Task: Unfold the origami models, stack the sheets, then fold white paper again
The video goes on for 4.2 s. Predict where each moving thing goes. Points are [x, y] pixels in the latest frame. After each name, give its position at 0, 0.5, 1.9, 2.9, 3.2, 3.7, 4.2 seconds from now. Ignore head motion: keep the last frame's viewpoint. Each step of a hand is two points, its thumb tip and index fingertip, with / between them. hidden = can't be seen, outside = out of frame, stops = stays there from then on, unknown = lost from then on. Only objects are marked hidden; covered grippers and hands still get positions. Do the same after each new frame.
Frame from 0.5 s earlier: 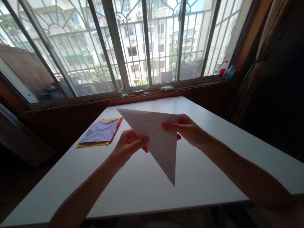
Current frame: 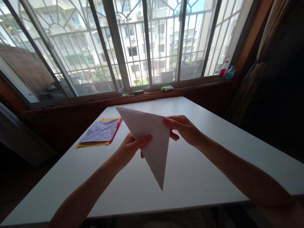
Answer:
white folded origami paper: [152, 132] [150, 131] [150, 135] [146, 132] [154, 141] [155, 142] [152, 137]
right hand: [164, 118]/[170, 133] [161, 119]/[160, 117] [157, 121]/[158, 121] [156, 140]/[150, 124] [155, 140]/[153, 121] [159, 137]/[155, 124] [162, 128]/[152, 122]

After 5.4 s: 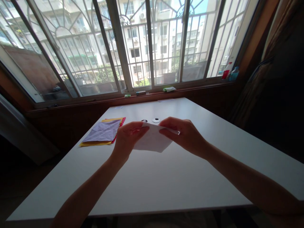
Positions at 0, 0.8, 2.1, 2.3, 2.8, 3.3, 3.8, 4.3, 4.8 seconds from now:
left hand: [148, 129]/[146, 125] [150, 139]/[150, 135] [152, 143]/[155, 139] [151, 144]/[155, 140] [150, 137]/[149, 136] [153, 143]/[149, 141] [151, 147]/[149, 146] [153, 149]/[150, 150] [153, 151]/[149, 150]
right hand: [162, 131]/[158, 129] [165, 135]/[160, 136] [166, 134]/[160, 136] [166, 134]/[160, 136] [164, 137]/[161, 138] [167, 135]/[162, 137] stops

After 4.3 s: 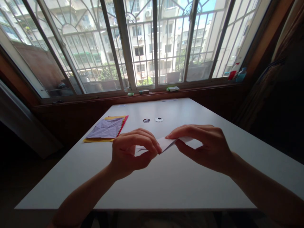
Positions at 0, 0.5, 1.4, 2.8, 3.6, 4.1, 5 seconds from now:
white folded origami paper: [163, 143] [163, 143] [162, 144] [163, 143] [157, 127] [158, 131] [154, 124]
left hand: [160, 153]/[157, 155] [160, 156]/[156, 155] [157, 153]/[146, 155] [155, 130]/[153, 127] [151, 126]/[149, 125] [155, 135]/[154, 130] [159, 136]/[158, 133]
right hand: [175, 139]/[170, 141] [176, 139]/[170, 141] [176, 140]/[170, 141] [171, 124]/[173, 129] [168, 125]/[170, 128] [170, 119]/[174, 129] [163, 138]/[165, 138]

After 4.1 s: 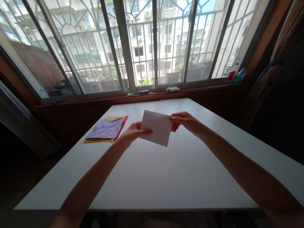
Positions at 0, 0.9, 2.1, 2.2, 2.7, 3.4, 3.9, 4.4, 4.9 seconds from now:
white folded origami paper: [156, 128] [152, 122] [158, 156] [159, 156] [155, 122] stops
left hand: [153, 132]/[153, 127] [157, 133]/[156, 131] [153, 149]/[152, 152] [153, 147]/[154, 148] [146, 123]/[145, 111] [147, 127]/[148, 112] [146, 125]/[149, 114] stops
right hand: [168, 117]/[171, 126] [161, 134]/[163, 135] [161, 135]/[157, 131] [160, 137]/[157, 134] [167, 117]/[168, 116] [168, 124]/[162, 113] [169, 122]/[164, 114] [170, 121]/[167, 117] [170, 119]/[165, 116]

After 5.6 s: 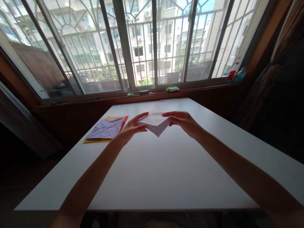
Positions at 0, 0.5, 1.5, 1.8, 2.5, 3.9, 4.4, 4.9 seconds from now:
white folded origami paper: [156, 123] [155, 125] [158, 127] [159, 130] [155, 137] [161, 139] [158, 138] [148, 133]
left hand: [148, 126]/[149, 113] [146, 123]/[147, 115] [152, 130]/[154, 116] [155, 140]/[158, 117] [148, 121]/[146, 119] [157, 134]/[157, 135] [163, 148]/[163, 140] [150, 137]/[150, 130]
right hand: [169, 117]/[163, 116] [165, 122]/[161, 116] [169, 123]/[158, 115] [169, 124]/[158, 117] [169, 130]/[154, 126] [165, 137]/[162, 134] [164, 137]/[162, 138] [165, 139]/[155, 138]

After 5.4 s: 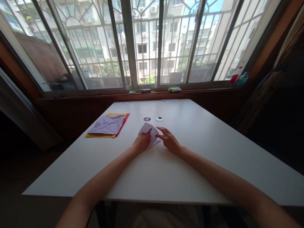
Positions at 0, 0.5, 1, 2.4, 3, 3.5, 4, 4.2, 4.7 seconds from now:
white folded origami paper: [150, 135] [150, 138] [149, 137] [150, 141] [151, 142] [151, 142] [150, 141] [151, 142] [154, 140]
left hand: [149, 140]/[152, 129] [149, 143]/[151, 132] [148, 143]/[149, 130] [146, 141]/[150, 138] [149, 145]/[151, 137] [151, 145]/[154, 141] [149, 144]/[154, 141] [149, 144]/[153, 140] [155, 147]/[156, 140]
right hand: [164, 137]/[155, 137] [162, 141]/[155, 142] [163, 141]/[155, 141] [162, 142]/[154, 140] [162, 142]/[155, 141] [160, 144]/[155, 145] [159, 144]/[154, 145] [159, 143]/[156, 144] [163, 140]/[158, 140]

